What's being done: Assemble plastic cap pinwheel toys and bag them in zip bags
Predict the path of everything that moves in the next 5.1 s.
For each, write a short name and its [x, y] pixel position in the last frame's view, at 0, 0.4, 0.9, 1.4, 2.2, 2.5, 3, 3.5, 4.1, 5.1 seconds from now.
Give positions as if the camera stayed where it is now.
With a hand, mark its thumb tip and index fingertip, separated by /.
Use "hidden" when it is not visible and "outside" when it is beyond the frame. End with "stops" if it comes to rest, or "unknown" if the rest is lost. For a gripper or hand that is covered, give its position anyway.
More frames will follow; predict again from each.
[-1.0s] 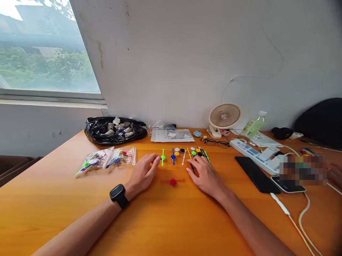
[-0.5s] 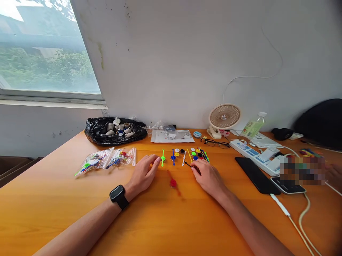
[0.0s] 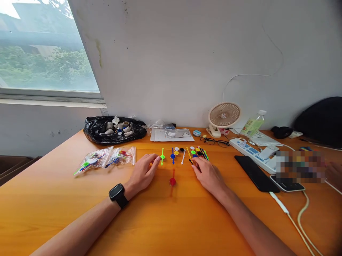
red plastic arrow spinner: [173, 181] [173, 181] [173, 181] [173, 181] [173, 181] [173, 181] [173, 181] [173, 181] [173, 181] [160, 167]
left hand: [160, 158]/[160, 165] [160, 159]/[160, 166] [161, 160]/[161, 167] [162, 160]/[161, 168] [162, 160]/[160, 169] [162, 161]/[160, 169] [162, 161]/[159, 170] [163, 161]/[160, 170] [163, 161]/[159, 171] [164, 169]/[166, 170]
right hand: [194, 165]/[191, 162] [191, 164]/[191, 164] [193, 163]/[193, 167] [195, 163]/[191, 160] [196, 166]/[193, 169] [194, 167]/[194, 172] [192, 166]/[192, 172] [188, 168]/[185, 162] [192, 163]/[185, 160] [192, 157]/[189, 157]

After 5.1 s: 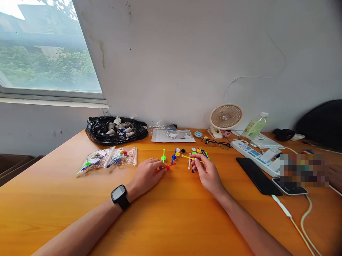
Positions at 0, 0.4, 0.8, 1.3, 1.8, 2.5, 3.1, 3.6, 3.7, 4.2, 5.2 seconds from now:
red plastic arrow spinner: [162, 168] [160, 166] [161, 166] [169, 164] [170, 164] [172, 161] stops
yellow plastic arrow: [191, 158] [188, 156] [188, 156] [186, 158] [188, 161] [183, 180] [173, 184] [177, 186] [177, 186] [178, 186] [175, 185]
yellow round cap: [177, 154] [177, 154] [177, 154] [177, 154] [180, 157] [175, 184] stops
left hand: [166, 169]/[167, 171] [163, 167]/[165, 168] [165, 168]/[167, 168] [172, 180]/[177, 172] [171, 179]/[177, 174] [175, 193]/[181, 171] [175, 192]/[177, 183] [175, 189]/[176, 190] [177, 193]/[176, 192] [180, 194]/[174, 192] [165, 166]/[167, 167]
right hand: [194, 158]/[191, 158] [194, 162]/[190, 162] [194, 164]/[186, 162] [191, 165]/[183, 163] [189, 163]/[189, 170] [184, 168]/[195, 182] [177, 178]/[181, 192] [177, 177]/[180, 190] [177, 177]/[181, 188] [182, 170]/[184, 178] [192, 163]/[192, 165]

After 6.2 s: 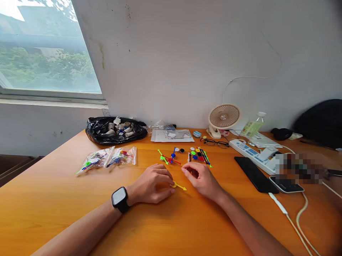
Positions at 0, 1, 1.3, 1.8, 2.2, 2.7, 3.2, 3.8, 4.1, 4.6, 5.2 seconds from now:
yellow plastic arrow: [176, 185] [174, 188] [176, 185] [175, 184] [175, 181] [173, 185] [173, 185] [173, 185] [174, 185] [168, 166] [167, 161]
yellow round cap: [174, 185] [174, 188] [174, 187] [174, 184] [173, 184] [172, 185] [172, 185] [172, 185] [171, 184] [169, 173] [166, 162]
white plastic arrow: [189, 159] [189, 159] [189, 159] [189, 159] [189, 159] [188, 162] [188, 165] [187, 156] [186, 154] [183, 155] [183, 154]
left hand: [175, 191]/[177, 189] [171, 177]/[175, 174] [176, 190]/[178, 185] [169, 185]/[176, 185] [174, 181]/[176, 175] [176, 188]/[180, 177] [178, 201]/[184, 173] [179, 205]/[185, 179] [176, 190]/[182, 182] [167, 173]/[168, 171] [167, 174]/[173, 162]
right hand: [183, 169]/[182, 173] [190, 158]/[189, 166] [187, 165]/[186, 168] [183, 168]/[182, 171] [183, 167]/[180, 172] [190, 164]/[185, 159] [190, 163]/[188, 165] [193, 162]/[186, 161] [192, 162]/[184, 159] [190, 162]/[183, 160] [184, 166]/[182, 156]

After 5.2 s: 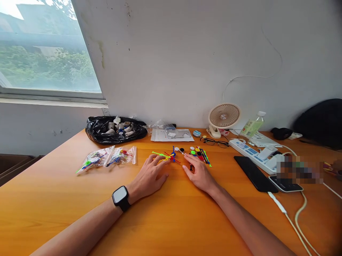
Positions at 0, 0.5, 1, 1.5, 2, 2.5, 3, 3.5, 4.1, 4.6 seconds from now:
white plastic arrow: [182, 153] [187, 159] [181, 178] [168, 181] [170, 178] [174, 180] stops
white round cap: [177, 149] [182, 159] [174, 183] stops
left hand: [166, 173]/[173, 161] [169, 178]/[174, 178] [175, 188]/[176, 171] [173, 182]/[175, 179] [173, 180]/[173, 183] [173, 182]/[174, 185] [173, 186]/[173, 187] [172, 185]/[175, 180] [166, 168]/[170, 165] [165, 165]/[168, 164]
right hand: [184, 165]/[181, 156] [194, 156]/[198, 168] [185, 165]/[197, 177] [175, 177]/[179, 186] [174, 178]/[176, 179] [174, 178]/[177, 180] [174, 178]/[177, 181] [181, 168]/[181, 163] [192, 162]/[190, 159] [192, 164]/[189, 167]

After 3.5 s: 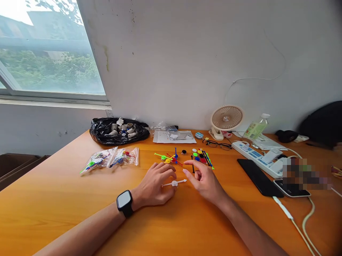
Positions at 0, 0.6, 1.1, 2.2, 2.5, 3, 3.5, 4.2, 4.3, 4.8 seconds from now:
black plastic arrow: [193, 164] [193, 164] [192, 168] [191, 152] [191, 152] [191, 155] [199, 170] [201, 190] [198, 193] [195, 187]
black round cap: [184, 151] [184, 151] [184, 151] [184, 151] [184, 151] [186, 153] [193, 172] [196, 196] stops
left hand: [175, 187]/[178, 182] [169, 170]/[173, 167] [168, 166]/[171, 166] [168, 167]/[172, 165] [168, 167]/[172, 165] [168, 167]/[172, 166] [173, 178]/[173, 182] [173, 179]/[170, 185] [173, 179]/[170, 185] [171, 174]/[164, 182]
right hand: [184, 170]/[184, 165] [195, 164]/[193, 162] [195, 167]/[192, 169] [199, 160]/[193, 158] [197, 161]/[191, 158] [195, 160]/[192, 162] [204, 155]/[215, 171] [191, 172]/[209, 178] [189, 174]/[208, 181] [191, 168]/[204, 184]

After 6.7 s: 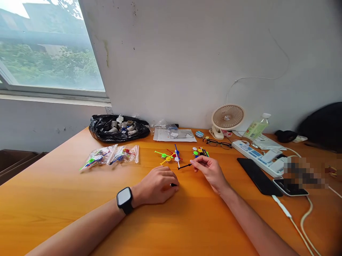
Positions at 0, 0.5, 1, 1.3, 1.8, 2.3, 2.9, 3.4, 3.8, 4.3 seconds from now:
black plastic arrow: [186, 166] [177, 171] [172, 180] [173, 179] [175, 179] [178, 179] stops
black round cap: [173, 185] [173, 184] [175, 184] [175, 182] [176, 181] stops
left hand: [179, 188]/[180, 189] [174, 172]/[174, 174] [173, 184]/[176, 183] [177, 183]/[177, 181] [180, 184]/[179, 182] [180, 184]/[177, 183] [180, 187]/[178, 183] [170, 164]/[173, 164] [169, 163]/[171, 163] [167, 161]/[168, 158]
right hand: [190, 161]/[193, 165] [182, 172]/[180, 170] [177, 180]/[178, 182] [179, 180]/[180, 181] [180, 179]/[183, 180] [180, 178]/[183, 179] [183, 174]/[184, 176] [196, 159]/[194, 172] [200, 154]/[200, 160] [211, 158]/[210, 160]

